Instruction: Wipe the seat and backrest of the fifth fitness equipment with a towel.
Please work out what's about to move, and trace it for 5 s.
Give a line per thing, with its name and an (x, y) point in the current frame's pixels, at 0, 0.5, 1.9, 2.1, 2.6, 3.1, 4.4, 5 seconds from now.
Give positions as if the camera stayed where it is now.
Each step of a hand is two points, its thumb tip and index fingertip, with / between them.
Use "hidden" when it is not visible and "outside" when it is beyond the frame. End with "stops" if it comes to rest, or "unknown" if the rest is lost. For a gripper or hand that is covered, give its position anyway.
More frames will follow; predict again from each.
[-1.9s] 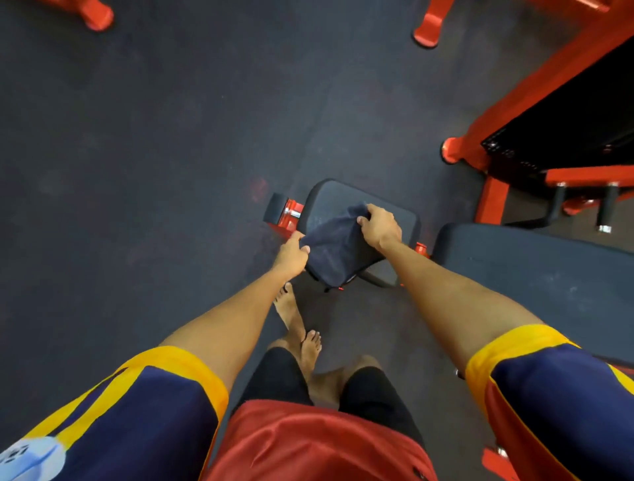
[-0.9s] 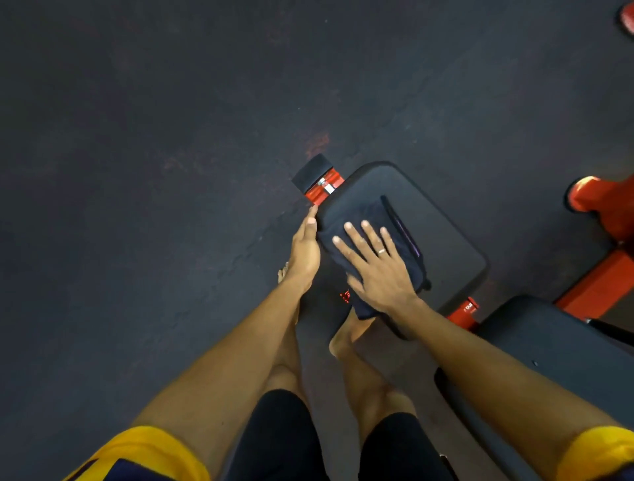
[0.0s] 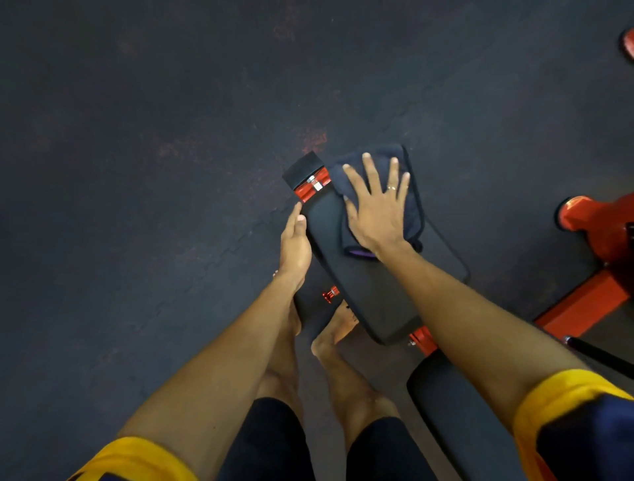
dark blue towel: (379, 201) (370, 202) (396, 210) (407, 232) (411, 258) (407, 264) (431, 252) (452, 281)
left hand: (300, 217)/(300, 204) (310, 201)/(311, 188) (352, 176)/(351, 158) (355, 188)/(367, 162) (374, 190)/(388, 172) (395, 204)/(402, 186) (398, 201)/(402, 186) (427, 238)/(435, 223)
right hand: (348, 197)/(351, 167) (330, 204)/(328, 176) (373, 191)/(395, 171) (401, 202)/(423, 200) (392, 243)/(430, 226) (384, 247)/(424, 232) (415, 228)/(437, 225) (480, 253)/(473, 264)

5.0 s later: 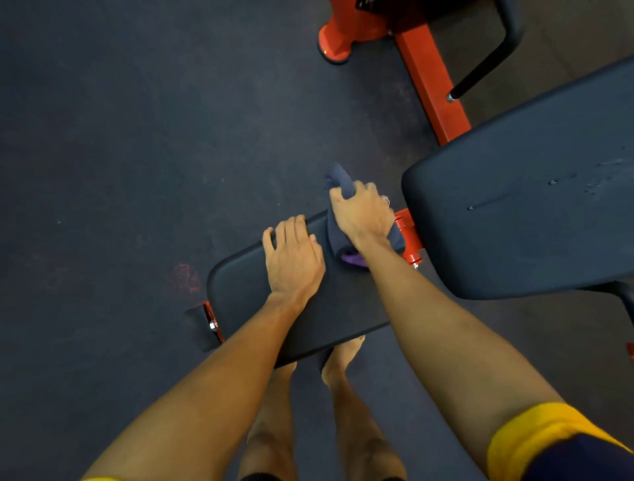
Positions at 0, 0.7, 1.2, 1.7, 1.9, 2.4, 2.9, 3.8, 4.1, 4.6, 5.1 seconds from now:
dark blue towel: (361, 220) (366, 237) (365, 254) (377, 280) (394, 280) (394, 297) (378, 318) (363, 304) (321, 319) (375, 305) (485, 247)
left hand: (308, 238)/(295, 220) (309, 238)/(297, 221) (309, 238)/(298, 223) (321, 242)/(315, 212) (331, 252)/(332, 220) (334, 286)/(346, 253) (328, 284)/(342, 255) (275, 295)/(272, 258) (272, 298)/(268, 260) (282, 289)/(272, 259) (369, 260)/(357, 230)
right hand: (339, 188)/(350, 191) (339, 232)/(360, 202) (342, 254)/(365, 220) (351, 280)/(367, 244) (386, 260)/(408, 252) (404, 285)/(418, 289) (389, 312)/(406, 325) (340, 298)/(346, 263) (293, 322)/(295, 285) (357, 297)/(359, 261) (443, 256)/(435, 211)

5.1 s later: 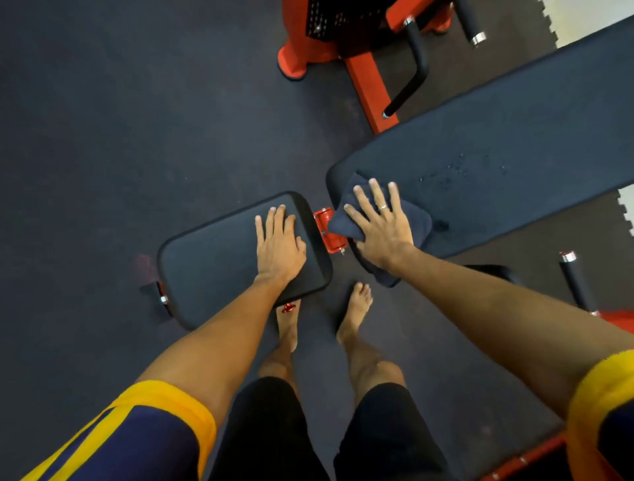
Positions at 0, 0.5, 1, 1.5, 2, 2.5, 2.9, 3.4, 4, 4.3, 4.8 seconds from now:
dark blue towel: (380, 227) (380, 199) (376, 173) (375, 168) (385, 212) (399, 241) (407, 253) (427, 249) (446, 215) (419, 171) (418, 150)
left hand: (296, 239)/(288, 216) (310, 224)/(297, 202) (310, 215)/(293, 192) (309, 214)/(291, 192) (309, 213)/(292, 190) (314, 250)/(299, 225) (327, 271)/(310, 247) (334, 267)/(313, 247) (370, 233)/(349, 219) (364, 208)/(349, 191) (363, 178)/(345, 163)
right hand: (351, 235)/(345, 201) (360, 216)/(345, 188) (354, 188)/(340, 158) (354, 179)/(346, 155) (374, 230)/(351, 211) (390, 259)/(366, 234) (399, 272)/(370, 267) (424, 265)/(397, 264) (436, 233)/(409, 214) (406, 178)/(383, 158) (398, 153)/(380, 124)

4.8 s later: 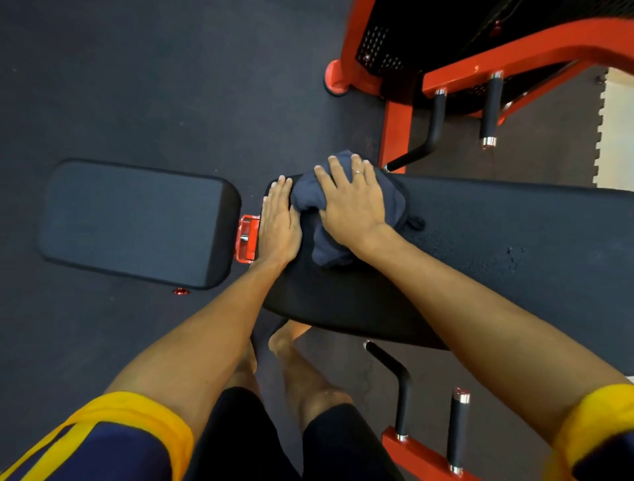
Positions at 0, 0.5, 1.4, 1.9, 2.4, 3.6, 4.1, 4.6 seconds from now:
dark blue towel: (349, 206) (334, 195) (385, 215) (397, 238) (407, 259) (482, 342) (541, 313) (503, 246)
left hand: (290, 205)/(284, 181) (295, 195)/(280, 177) (304, 199)/(301, 173) (318, 199)/(322, 167) (343, 195)/(353, 164) (421, 242)/(443, 206) (416, 240)/(441, 203) (380, 218)/(383, 176)
right hand: (326, 199)/(325, 161) (308, 185)/(328, 170) (362, 209)/(376, 163) (376, 228)/(404, 184) (388, 251)/(423, 211) (458, 336)/(527, 318) (496, 301)/(553, 254) (467, 243)/(500, 188)

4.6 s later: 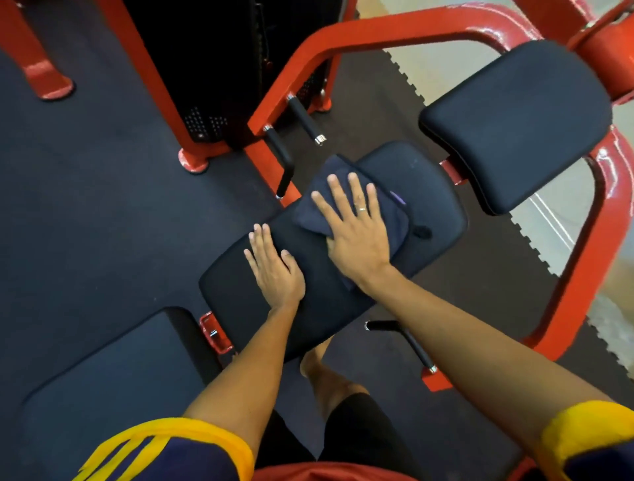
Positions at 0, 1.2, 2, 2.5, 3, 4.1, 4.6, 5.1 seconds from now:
dark blue towel: (354, 216) (310, 219) (388, 170) (395, 167) (422, 193) (412, 246) (425, 258) (517, 208)
left hand: (280, 253)/(261, 227) (269, 257)/(244, 236) (325, 203)/(311, 178) (353, 175)/(344, 163) (354, 175)/(346, 160) (355, 178)/(346, 157) (355, 180)/(348, 157) (422, 147)/(420, 112)
right hand: (336, 229)/(323, 188) (281, 226)/(280, 203) (356, 163)/(367, 135) (369, 161)/(381, 129) (397, 179)/(414, 139) (391, 248)/(427, 220) (410, 261)/(457, 235) (504, 201)/(567, 179)

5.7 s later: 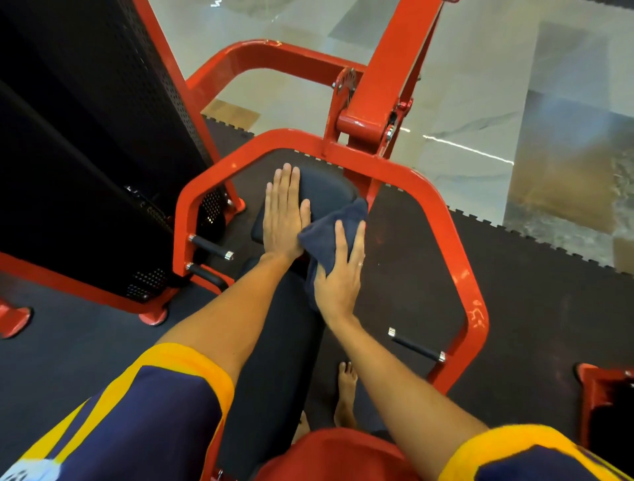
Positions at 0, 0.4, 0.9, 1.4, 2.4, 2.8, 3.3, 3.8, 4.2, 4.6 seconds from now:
dark blue towel: (334, 246) (334, 208) (329, 194) (334, 196) (329, 244) (332, 252) (330, 245) (321, 241) (302, 228) (282, 229)
left hand: (301, 199)/(289, 171) (302, 198)/(289, 169) (301, 199)/(285, 176) (299, 199)/(285, 171) (289, 207)/(275, 180) (284, 212)/(270, 186) (256, 226)/(243, 209) (244, 256)/(234, 245) (241, 262)/(247, 256) (239, 262)/(250, 265)
right hand: (323, 254)/(343, 218) (327, 200)/(333, 163) (301, 172)/(307, 153) (308, 169)/(321, 156) (323, 256)/(325, 216) (327, 273)/(311, 241) (318, 264)/(292, 241) (299, 256)/(273, 234) (280, 252)/(256, 227) (253, 249)/(254, 226)

